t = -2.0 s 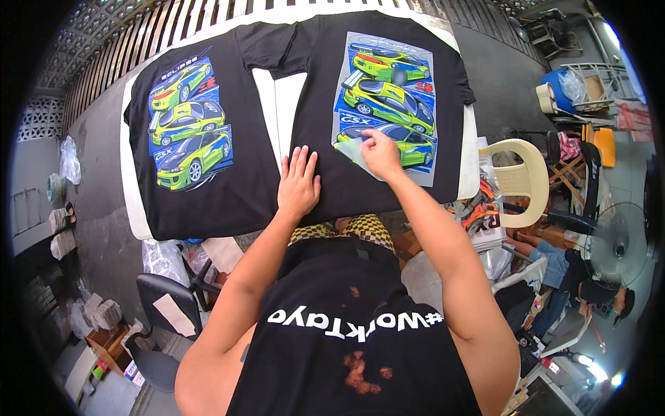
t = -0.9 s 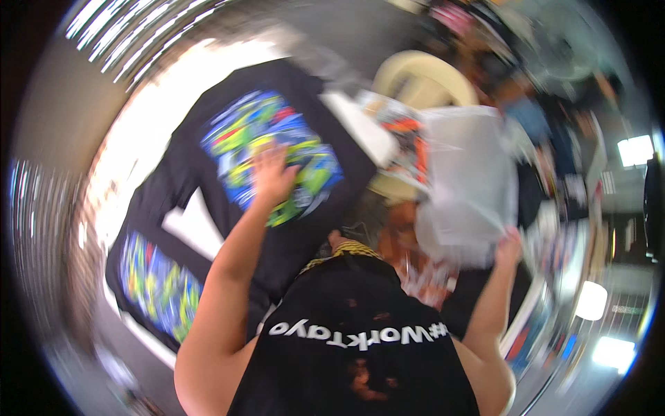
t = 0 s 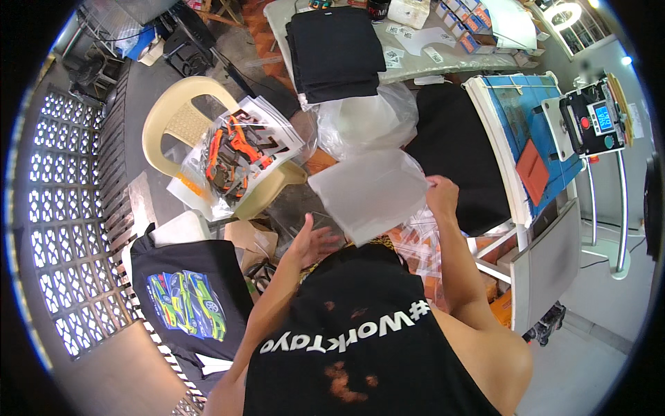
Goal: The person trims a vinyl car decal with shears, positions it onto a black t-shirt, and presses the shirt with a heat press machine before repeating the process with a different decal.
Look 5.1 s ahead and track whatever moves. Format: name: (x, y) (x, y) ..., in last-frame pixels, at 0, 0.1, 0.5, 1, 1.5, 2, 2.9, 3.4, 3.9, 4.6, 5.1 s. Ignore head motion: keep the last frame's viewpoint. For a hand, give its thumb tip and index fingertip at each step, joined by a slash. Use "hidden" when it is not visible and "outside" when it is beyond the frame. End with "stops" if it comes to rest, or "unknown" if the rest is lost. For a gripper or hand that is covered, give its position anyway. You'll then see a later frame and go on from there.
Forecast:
large translucent transfer film: (369, 193) (379, 189) (405, 205) (388, 192) (396, 202) (392, 159) hidden hidden hidden hidden hidden
black t-shirt with green car print: (192, 300) (192, 300) (192, 300) (192, 300) (192, 300) (192, 300) (207, 283) (199, 291) (325, 356) (515, 391) (579, 329)
left hand: (308, 217)/(328, 230) (329, 207)/(343, 220) (285, 250)/(279, 246) (367, 184)/(372, 179) (307, 178)/(302, 168) (286, 294)/(286, 293) (210, 329)/(209, 335) (186, 295)/(182, 288) (394, 356)/(415, 338) (483, 392)/(508, 372) (616, 267)/(621, 260)
right hand: (432, 184)/(426, 180) (440, 173)/(434, 168) (456, 159)/(452, 153) (415, 191)/(413, 161) (439, 204)/(434, 201) (430, 197)/(426, 192) (389, 239)/(390, 242) (295, 240)/(295, 236) (359, 374)/(354, 352) (519, 410)/(526, 408) (582, 391)/(581, 392)

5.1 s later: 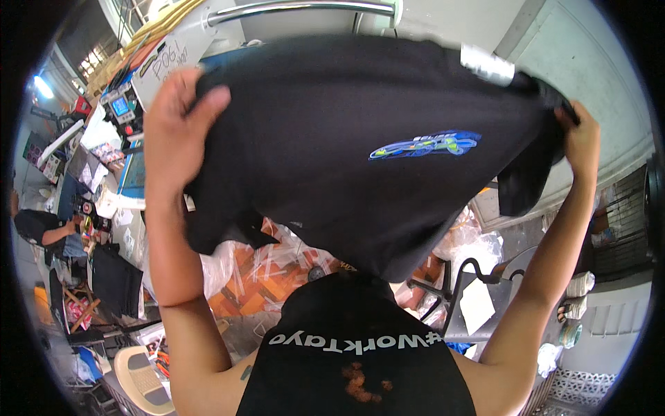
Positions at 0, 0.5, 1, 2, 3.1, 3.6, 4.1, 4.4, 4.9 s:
black t-shirt with green car print: (359, 151) (387, 77) (364, 115) (358, 112) stops
blue sliding heat press head with control box: (140, 135) (140, 135) (140, 135) (140, 135) (140, 135) (140, 135) (140, 135) (187, 108) (215, 110)
small clear logo transfer film: hidden (319, 156) (314, 165) (325, 133) (336, 139) (331, 135) (415, 185) (385, 214) (381, 246)
left hand: (219, 86)/(212, 73) outside (316, 53)/(314, 54) (307, 167)/(310, 157) (314, 167)/(315, 156) (314, 167)/(316, 156) (161, 143)/(151, 143) (157, 140)/(146, 144) (199, 138)/(189, 131)
right hand: (558, 99)/(561, 100) (511, 20)/(516, 20) (433, 60)/(426, 57) (332, 138)/(329, 131) (337, 140)/(345, 135) (333, 135)/(338, 135) (416, 185)/(412, 186) (383, 215)/(383, 207) (380, 248)/(380, 240)

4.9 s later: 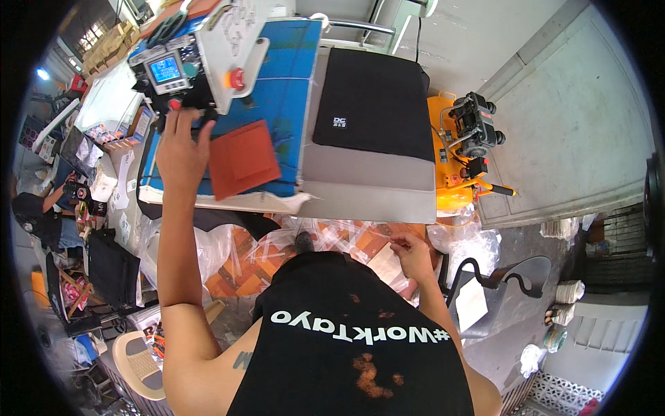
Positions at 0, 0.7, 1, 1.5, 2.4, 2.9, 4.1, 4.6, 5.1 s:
plain black t-shirt with neck label: (223, 218) (223, 218) (223, 218) (223, 218) (171, 157) (149, 148) (204, 187) (174, 226) (153, 235)
blue sliding heat press head with control box: (229, 94) (327, 106) (345, 97) stops
small clear logo transfer film: (394, 244) (395, 271) (343, 260) hidden hidden hidden hidden hidden hidden
left hand: (208, 124)/(196, 116) (356, 125)/(380, 91) (334, 264)/(334, 238) (183, 259)/(186, 258) (180, 121)/(181, 115) (155, 124)/(154, 114) (198, 285)/(194, 267) (195, 307)/(191, 298) (189, 302)/(189, 289)
right hand: (393, 246)/(393, 238) (395, 275)/(396, 268) (353, 266)/(356, 261) (231, 239)/(234, 238) (202, 108)/(206, 109) (227, 90)/(244, 76) (216, 271)/(222, 265) (203, 306)/(208, 287) (207, 326)/(207, 317)

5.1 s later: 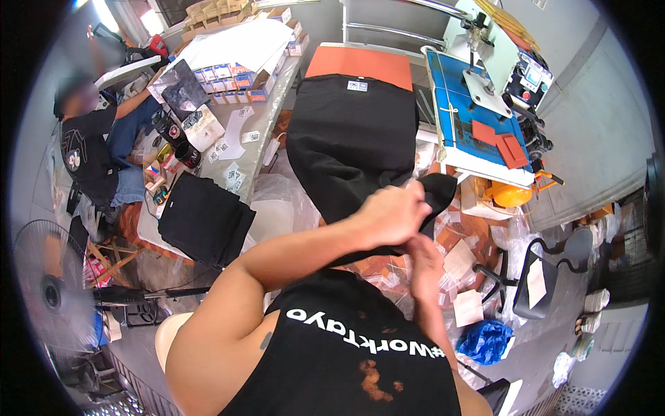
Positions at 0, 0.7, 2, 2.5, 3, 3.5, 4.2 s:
plain black t-shirt with neck label: (353, 156) (395, 163) (368, 253) (376, 258) (440, 199) (367, 276) (380, 253)
left hand: (425, 207)/(413, 201) (420, 246)/(419, 240) (338, 215)/(341, 208) (313, 187)/(318, 181) (216, 39)/(222, 38) (303, 259)/(300, 256) (324, 173)/(331, 170)
right hand: (413, 247)/(407, 242) (390, 208)/(386, 195) (498, 280)/(498, 258) (467, 269)/(460, 260) (580, 317)/(578, 314) (407, 340)/(413, 336) (447, 338)/(452, 332)

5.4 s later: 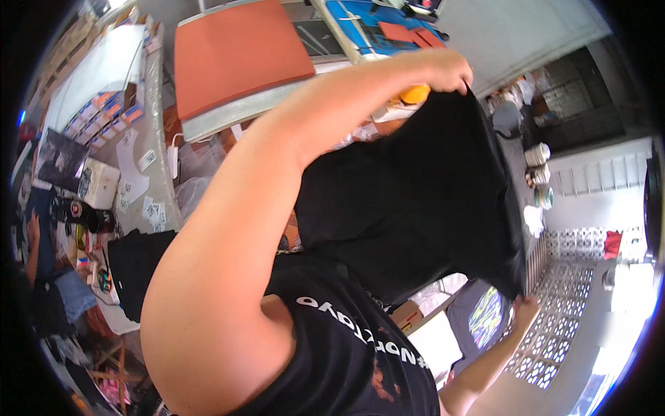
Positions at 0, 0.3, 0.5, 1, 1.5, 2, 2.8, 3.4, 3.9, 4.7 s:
plain black t-shirt with neck label: (416, 203) (459, 183) (564, 162) (405, 182) (283, 142) (251, 93) (237, 88) (225, 52) (233, 81) (234, 72)
left hand: (465, 92)/(466, 87) (493, 54)/(494, 55) (581, 60)/(587, 57) (367, 101)/(367, 98) (162, 136)/(159, 134) (152, 100)/(151, 97) (122, 118)/(122, 117) (125, 5)/(121, 9) (151, 32)/(147, 36) (166, 141)/(170, 144)
right hand: (519, 297)/(522, 302) (548, 274)/(554, 272) (544, 298)/(546, 295) (518, 245)/(518, 240) (399, 110)/(405, 109) (372, 73)/(385, 68) (384, 65)/(384, 62) outside outside (320, 83)/(311, 94)

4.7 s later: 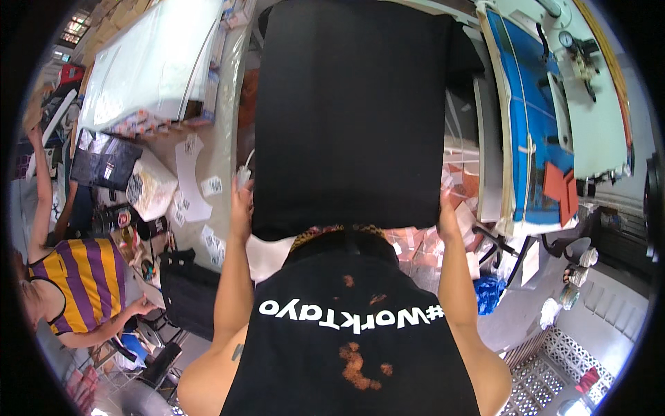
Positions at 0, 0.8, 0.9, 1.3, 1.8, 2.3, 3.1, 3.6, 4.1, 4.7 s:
plain black t-shirt with neck label: (351, 120) (342, 146) (342, 146) (345, 152) (350, 112) (337, 123) (341, 122) (341, 123) (355, 107) (342, 101)
left hand: (246, 189)/(250, 179) (220, 237)/(215, 231) (217, 237)/(213, 233) (217, 248)/(214, 242) (246, 192)/(251, 189) (225, 173)/(229, 173) (212, 183)/(216, 176) (226, 177)/(235, 177) (241, 97)/(276, 107) (223, 64)/(235, 66)
right hand: (445, 188)/(428, 184) (455, 218)/(453, 217) (457, 218)/(454, 217) (465, 222)/(461, 223) (447, 182)/(440, 180) (467, 176)/(454, 170) (462, 179)/(456, 175) (467, 186)/(457, 180) (455, 107)/(428, 107) (451, 84)/(448, 85)

